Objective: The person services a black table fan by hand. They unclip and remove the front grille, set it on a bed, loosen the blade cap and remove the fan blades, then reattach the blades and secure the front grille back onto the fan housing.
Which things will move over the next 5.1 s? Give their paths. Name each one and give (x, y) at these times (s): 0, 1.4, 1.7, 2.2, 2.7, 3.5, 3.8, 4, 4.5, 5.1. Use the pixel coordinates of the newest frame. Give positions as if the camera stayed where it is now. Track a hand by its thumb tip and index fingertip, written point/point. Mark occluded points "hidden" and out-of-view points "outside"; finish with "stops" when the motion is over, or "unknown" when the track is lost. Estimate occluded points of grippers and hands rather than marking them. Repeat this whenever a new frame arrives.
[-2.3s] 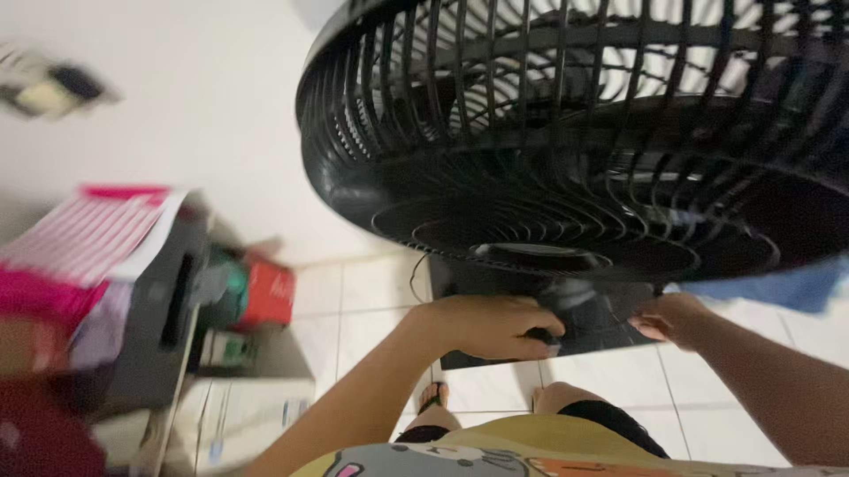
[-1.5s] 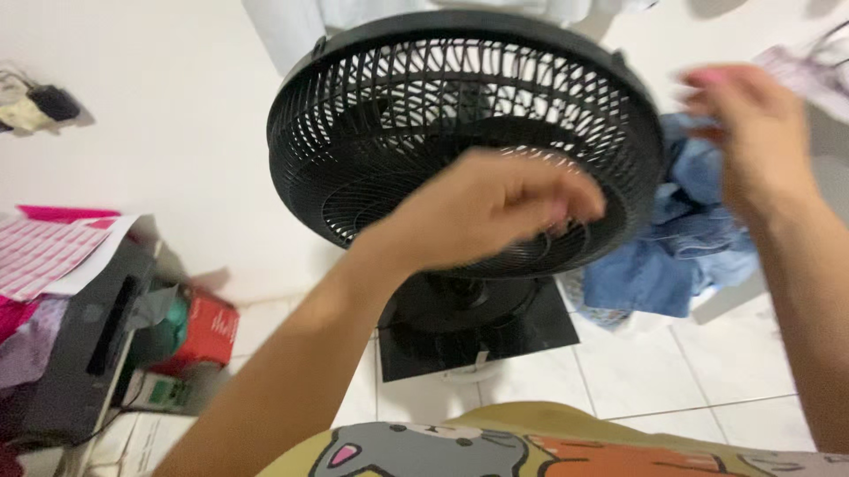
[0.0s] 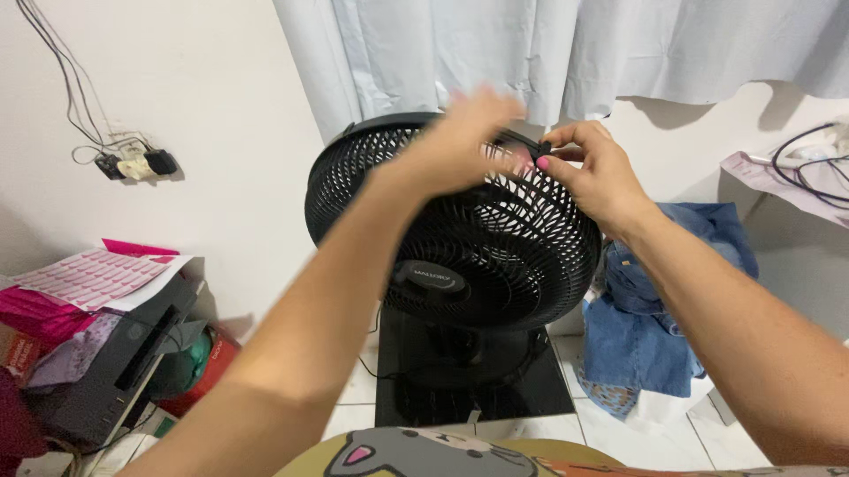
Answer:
black front fan grille: (448, 238) (453, 225) (472, 229) (523, 231) (532, 234) (535, 254) (539, 241) (505, 236) (451, 237) (408, 233)
black table fan body: (454, 245) (450, 236) (466, 234) (451, 232) (452, 240) (453, 243) (487, 239) (475, 238) (460, 245) (475, 232)
left hand: (527, 163)/(517, 110) (329, 155)/(329, 134) (325, 236)/(319, 211) (373, 236)/(380, 217) (379, 246)/(373, 235) (366, 256)/(370, 241) (364, 256)/(369, 235) (322, 234)/(319, 223) (523, 241)/(513, 162) (536, 247)/(528, 189)
right hand: (541, 163)/(545, 143) (534, 153)/(542, 132) (412, 193)/(413, 183) (357, 259)/(329, 226) (379, 258)/(353, 199) (358, 248)/(347, 216) (692, 231)/(710, 226) (662, 270)/(652, 272) (589, 263)/(576, 262) (543, 289)/(531, 272)

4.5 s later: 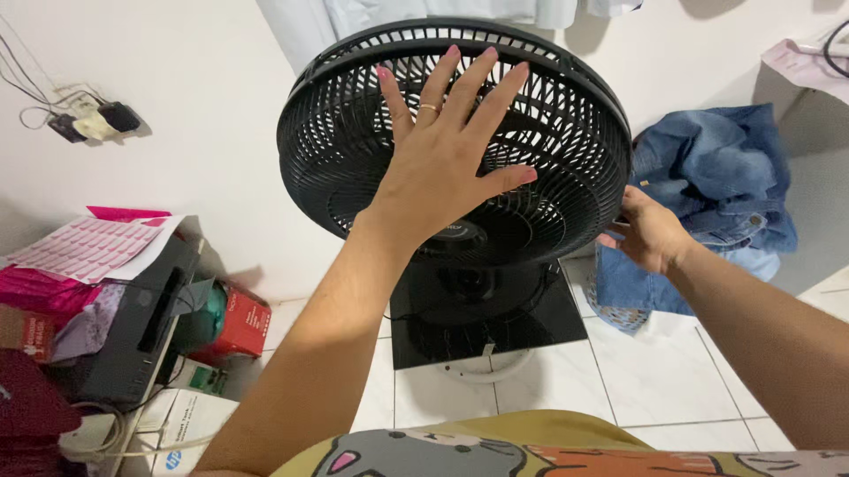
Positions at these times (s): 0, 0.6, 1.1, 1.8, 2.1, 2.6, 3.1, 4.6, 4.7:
black front fan grille: (454, 172) (405, 172) (396, 175) (380, 208) (375, 216) (381, 210) (377, 213) (451, 205) (450, 208)
black table fan body: (462, 186) (469, 173) (532, 140) (479, 156) (451, 167) (467, 173) stops
left hand: (537, 178)/(523, 73) (553, 182)/(543, 110) (541, 175)/(517, 100) (521, 212)/(490, 152) (526, 213)/(497, 146) (519, 194)/(499, 135) (506, 195)/(474, 142) (381, 188)/(289, 150) (406, 198)/(319, 153)
right hand: (614, 192)/(598, 191) (560, 223)/(546, 205) (554, 215)/(566, 199) (545, 253)/(547, 230) (497, 251)/(488, 258) (457, 245)/(446, 253) (451, 246)/(441, 258) (623, 207)/(606, 204) (583, 198)/(593, 192)

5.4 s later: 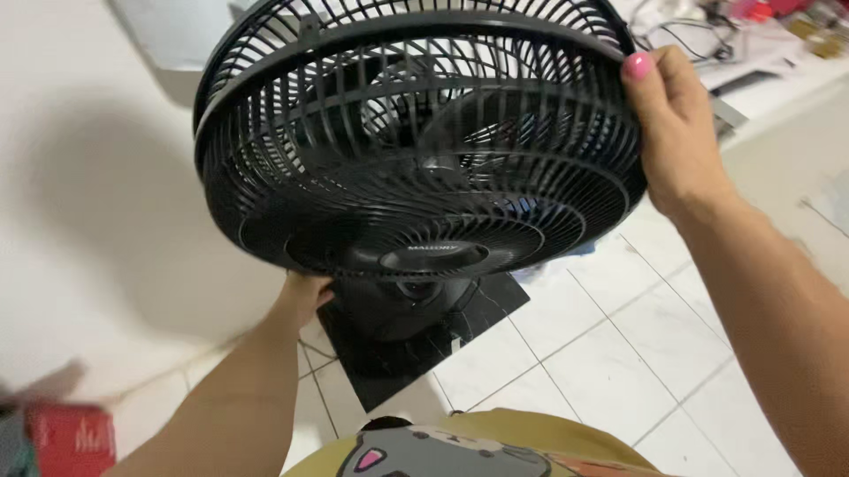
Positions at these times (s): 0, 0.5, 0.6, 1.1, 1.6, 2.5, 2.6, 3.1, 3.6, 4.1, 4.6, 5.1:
black front fan grille: (424, 172) (443, 179) (444, 182) (453, 185) (481, 287) outside outside hidden hidden hidden hidden hidden
left hand: (333, 274)/(331, 256) (341, 267)/(337, 248) (338, 269)/(334, 248) (335, 275)/(331, 251) (321, 313)/(341, 320) outside outside outside unknown
right hand: (639, 62)/(626, 86) (676, 56)/(650, 57) (669, 55)/(643, 41) (674, 52)/(637, 46) (689, 122)/(666, 169) outside outside unknown

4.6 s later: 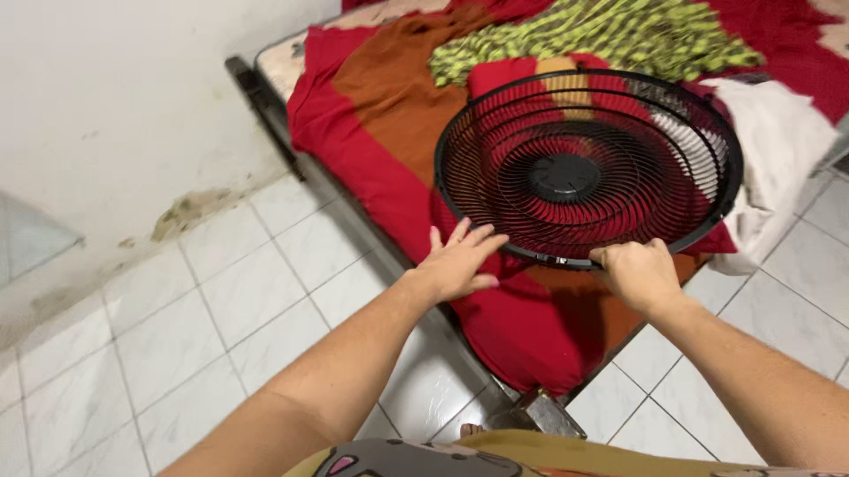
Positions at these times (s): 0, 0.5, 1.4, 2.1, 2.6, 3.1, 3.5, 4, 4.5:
black front fan grille: (581, 172) (619, 187) hidden hidden hidden hidden hidden hidden hidden
left hand: (493, 284)/(506, 238) (493, 279)/(515, 228) outside unknown
right hand: (599, 277)/(597, 266) (547, 280)/(544, 238) outside unknown

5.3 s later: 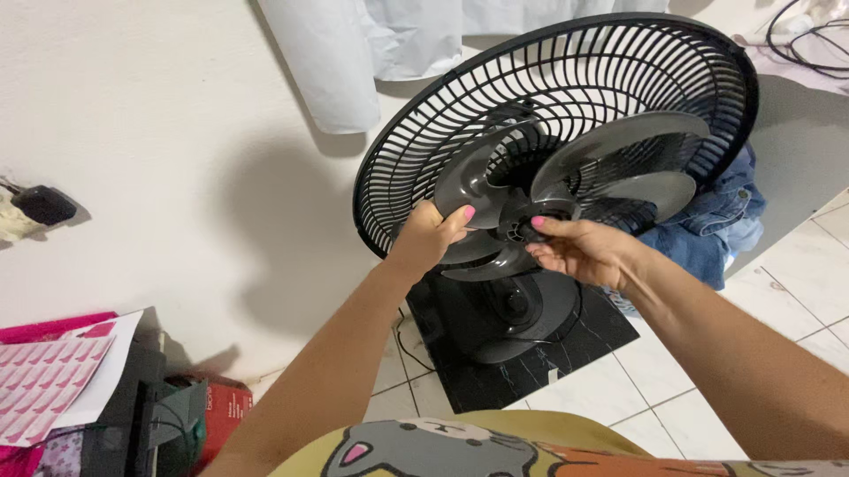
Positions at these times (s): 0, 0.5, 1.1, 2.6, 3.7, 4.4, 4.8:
gray fan blades: (540, 201) (543, 204) (543, 203) (556, 219) (555, 238) (546, 234) (544, 240)
round blade cap: (535, 231) (541, 233) (544, 236) (554, 251) (550, 270) stops
left hand: (471, 211)/(473, 219) (474, 213)/(468, 228) (460, 208)/(460, 206) (489, 210)/(493, 207) (453, 245)/(456, 245) (445, 288)/(426, 260) (450, 257)/(444, 255)
right hand: (537, 219)/(533, 234) (529, 228)/(533, 241) (561, 230)/(548, 241) (535, 241)/(546, 259) (634, 248)/(622, 261) (593, 257)/(599, 228) (565, 274)/(561, 217)

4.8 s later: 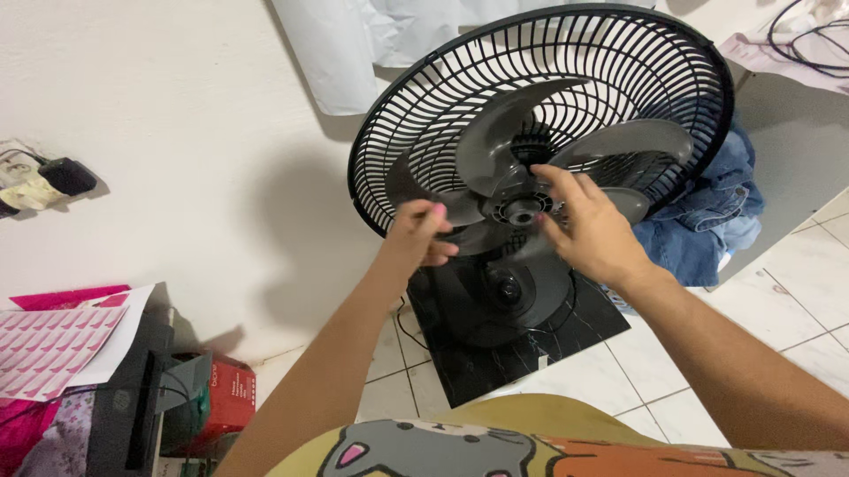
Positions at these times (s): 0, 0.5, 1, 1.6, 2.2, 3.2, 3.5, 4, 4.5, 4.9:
left hand: (438, 213)/(434, 214) (444, 228)/(419, 205) (444, 244)/(433, 232) (444, 199)/(423, 157) (444, 306)/(444, 275) unknown
right hand: (541, 222)/(538, 168) (532, 236)/(520, 202) (556, 229)/(553, 201) (572, 212)/(572, 155) (582, 307)/(574, 290) unknown

